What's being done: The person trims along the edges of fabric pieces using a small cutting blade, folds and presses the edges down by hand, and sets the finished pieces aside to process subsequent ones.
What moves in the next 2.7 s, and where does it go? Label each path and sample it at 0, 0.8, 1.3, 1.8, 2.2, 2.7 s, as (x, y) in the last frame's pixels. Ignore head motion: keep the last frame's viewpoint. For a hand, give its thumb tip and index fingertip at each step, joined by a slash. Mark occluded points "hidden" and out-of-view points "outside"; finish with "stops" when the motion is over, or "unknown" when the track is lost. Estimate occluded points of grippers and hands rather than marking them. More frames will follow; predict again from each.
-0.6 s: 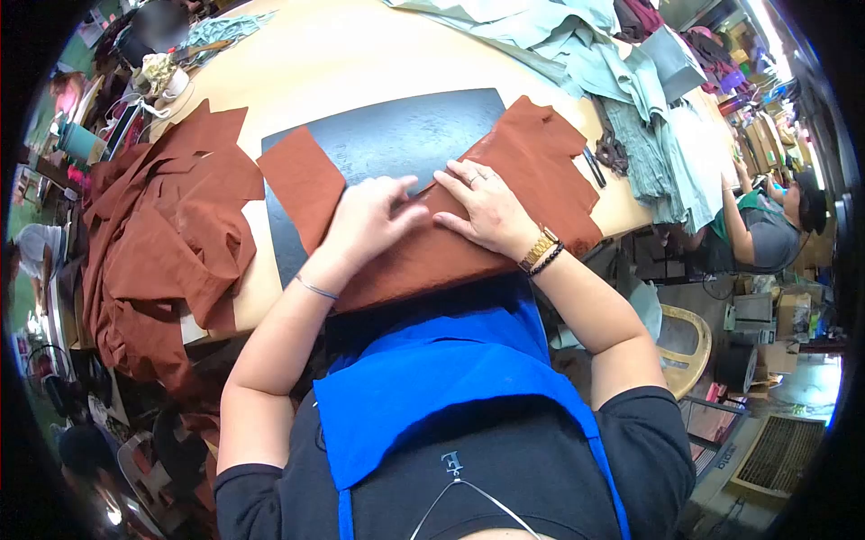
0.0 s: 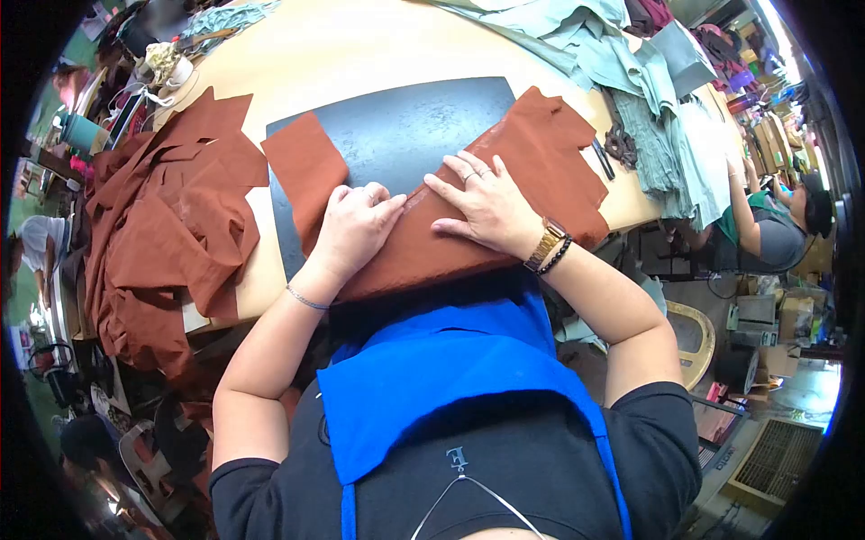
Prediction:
rust-brown fabric piece: (466, 240) (458, 234) (430, 241) (428, 247) (422, 242) (262, 313)
left hand: (397, 211)/(400, 202) (360, 216)/(374, 213) (331, 209)/(345, 207) (329, 212)/(343, 206) (348, 289)/(291, 255) (130, 368)/(137, 354)
right hand: (436, 227)/(432, 175) (409, 250)/(399, 202) (402, 252)/(383, 205) (385, 254)/(366, 208) (424, 244)/(424, 177) (380, 190)/(368, 143)

